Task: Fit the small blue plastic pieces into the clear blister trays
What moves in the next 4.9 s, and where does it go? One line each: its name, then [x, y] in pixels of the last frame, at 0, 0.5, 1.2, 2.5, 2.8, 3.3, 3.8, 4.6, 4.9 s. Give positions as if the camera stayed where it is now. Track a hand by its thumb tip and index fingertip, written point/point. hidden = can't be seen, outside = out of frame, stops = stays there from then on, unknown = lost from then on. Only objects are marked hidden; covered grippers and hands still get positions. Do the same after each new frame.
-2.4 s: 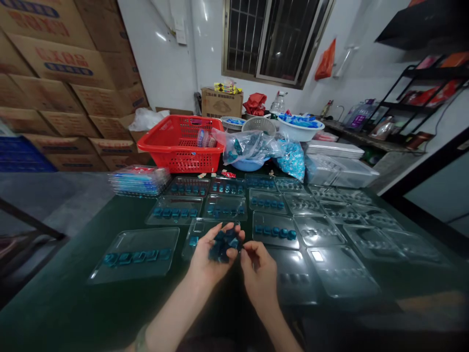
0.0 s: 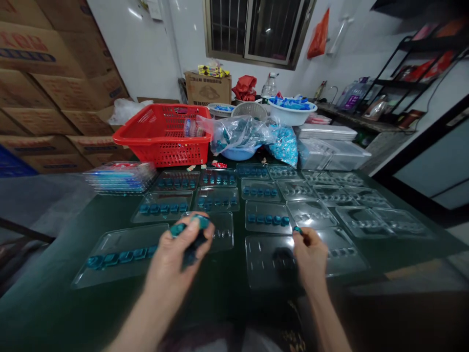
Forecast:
handful of small blue plastic pieces: [192, 240] [230, 258] [226, 272] [240, 289] [226, 305] [209, 293] [216, 282] [219, 291] [217, 289]
small blue plastic piece: hidden hidden hidden hidden [247, 290] [252, 268] [248, 262] [243, 256] [242, 254]
small blue plastic piece: hidden hidden hidden hidden hidden hidden hidden [236, 270] [267, 257]
left hand: [209, 224]/[210, 224] [238, 241]/[238, 247] [235, 251]/[235, 257] [255, 276]/[252, 275] [244, 280]/[247, 290] [222, 273]/[224, 272] [227, 264]/[228, 267] [231, 269]/[237, 280] [226, 261]/[237, 266]
right hand: [288, 233]/[288, 233] [260, 255]/[255, 258] [250, 260]/[252, 267] [260, 293]/[258, 278] [255, 299]/[251, 289] [258, 263]/[257, 259] [254, 265]/[246, 256] [242, 281]/[233, 268] [271, 264]/[267, 254]

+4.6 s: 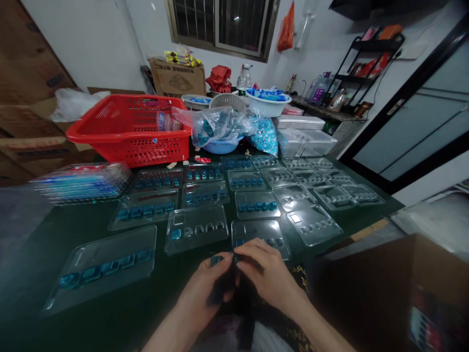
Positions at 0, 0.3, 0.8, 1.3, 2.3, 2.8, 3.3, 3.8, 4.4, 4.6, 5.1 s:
handful of small blue plastic pieces: [222, 280] [219, 278] [215, 272] [218, 268] [230, 278] [231, 281] [235, 282] [231, 268] [242, 283] [246, 280] [217, 265]
small blue plastic piece: [235, 257] [262, 240] [248, 242] [244, 242] hidden hidden [248, 241] stops
small blue plastic piece: hidden hidden hidden hidden [242, 248] [243, 252] [249, 257] [241, 252] [254, 254] [254, 255] [268, 241]
left hand: [231, 257]/[238, 266] [225, 251]/[235, 254] [221, 247]/[232, 244] [219, 241]/[233, 238] [238, 252]/[241, 245] [240, 255]/[241, 257] [246, 253]/[247, 267] [242, 247]/[245, 257] [253, 254]/[258, 263] [256, 255]/[258, 264] [222, 239]/[232, 241]
right hand: [243, 265]/[233, 255] [267, 245]/[262, 237] [254, 242]/[246, 239] [250, 246]/[244, 236] [244, 256]/[242, 250] [245, 263]/[250, 257] [254, 253]/[253, 262] [273, 250]/[275, 262] [262, 260]/[260, 253] [258, 262]/[257, 258] [274, 243]/[270, 237]

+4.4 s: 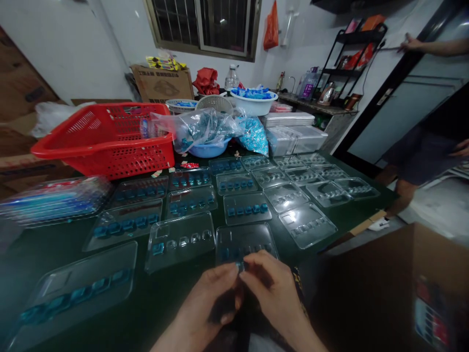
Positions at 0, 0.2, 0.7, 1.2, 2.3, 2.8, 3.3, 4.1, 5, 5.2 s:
handful of small blue plastic pieces: [224, 303] [229, 299] [196, 285] [199, 280] [226, 285] [226, 291] [226, 303] [231, 291] [208, 282] [221, 281]
small blue plastic piece: [240, 266] [240, 267] [256, 249] [243, 251] stops
small blue plastic piece: hidden hidden hidden hidden hidden hidden [243, 276] [244, 265] [253, 247] [254, 247]
left hand: [237, 267]/[242, 278] [240, 268]/[242, 279] [203, 253]/[214, 254] [205, 252]/[214, 253] [229, 256]/[237, 258] [230, 261]/[241, 256] [239, 268]/[244, 272] [241, 263]/[242, 269] [213, 248]/[226, 256] [219, 245]/[238, 253]
right hand: [247, 274]/[244, 266] [243, 276]/[242, 271] [262, 251]/[258, 245] [253, 251]/[242, 249] [251, 270]/[239, 264] [253, 277]/[243, 275] [247, 279]/[249, 276] [251, 274]/[248, 265] [254, 247]/[252, 247] [256, 247]/[252, 247]

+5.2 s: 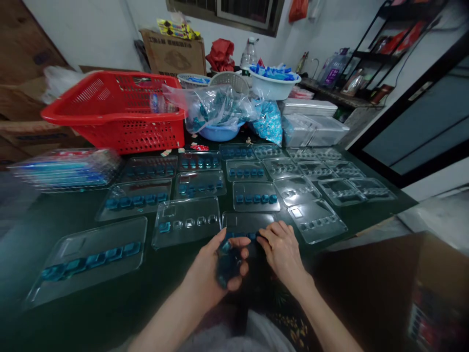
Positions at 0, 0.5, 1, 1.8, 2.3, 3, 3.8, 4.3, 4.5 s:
handful of small blue plastic pieces: [229, 265] [243, 278] [248, 280] [244, 288] [231, 274] [229, 266] [248, 250] [253, 256] [253, 261]
small blue plastic piece: hidden hidden [259, 250] [257, 262] [276, 237] [276, 236] [280, 239] stops
left hand: [228, 230]/[246, 240] [243, 236]/[264, 257] [260, 252]/[263, 250] [263, 263]/[262, 274] [235, 244]/[249, 250] [233, 238]/[245, 247] [245, 224]/[259, 231] [253, 235]/[261, 236] [256, 242]/[263, 241]
right hand: [263, 236]/[259, 235] [252, 263]/[241, 255] [266, 252]/[258, 247] [269, 267]/[259, 259] [275, 238]/[272, 235] [281, 235]/[275, 232] [255, 271]/[244, 256] [273, 252]/[269, 247] [268, 246]/[264, 247]

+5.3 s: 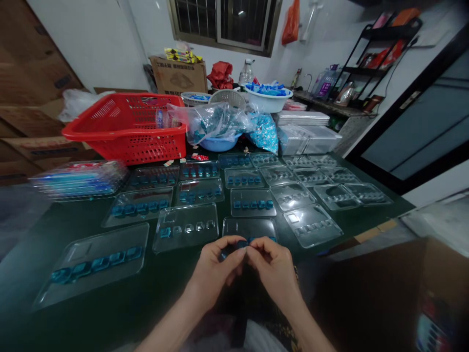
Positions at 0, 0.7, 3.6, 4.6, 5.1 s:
handful of small blue plastic pieces: [231, 254] [233, 261] hidden [258, 252] [246, 249]
small blue plastic piece: [245, 243] [244, 250] hidden [316, 229] [295, 228]
right hand: [250, 248]/[249, 255] [250, 251]/[251, 261] [240, 97]/[239, 99] [323, 233]/[316, 226] [301, 228]/[295, 227]

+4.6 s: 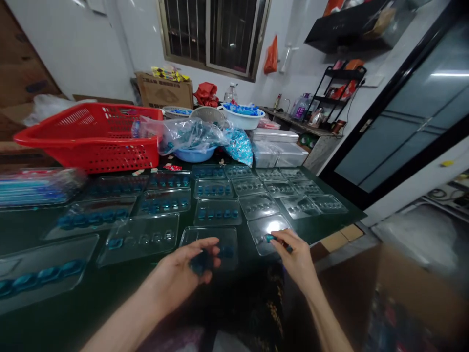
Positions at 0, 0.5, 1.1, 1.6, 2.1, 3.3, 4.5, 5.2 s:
handful of small blue plastic pieces: [202, 261] [193, 258] [216, 259] [220, 258] [218, 255] [251, 277] [238, 254] [234, 254]
small blue plastic piece: [269, 238] [256, 239] [252, 235] [246, 231] stops
small blue plastic piece: hidden hidden [215, 244] [273, 229] [265, 232] [254, 231] stops
small blue plastic piece: hidden hidden hidden hidden hidden hidden [247, 254] [269, 233]
left hand: [206, 248]/[217, 242] [204, 233]/[208, 244] [220, 231]/[231, 244] [221, 233]/[234, 245] [222, 233]/[232, 242] [256, 257]/[251, 245] [239, 249]/[245, 236] [240, 247]/[247, 242]
right hand: [274, 241]/[270, 235] [261, 239]/[257, 238] [226, 254]/[220, 248] [280, 235]/[277, 231] [274, 237]/[268, 232] [260, 238]/[256, 236] [251, 260]/[246, 250] [274, 234]/[271, 231]

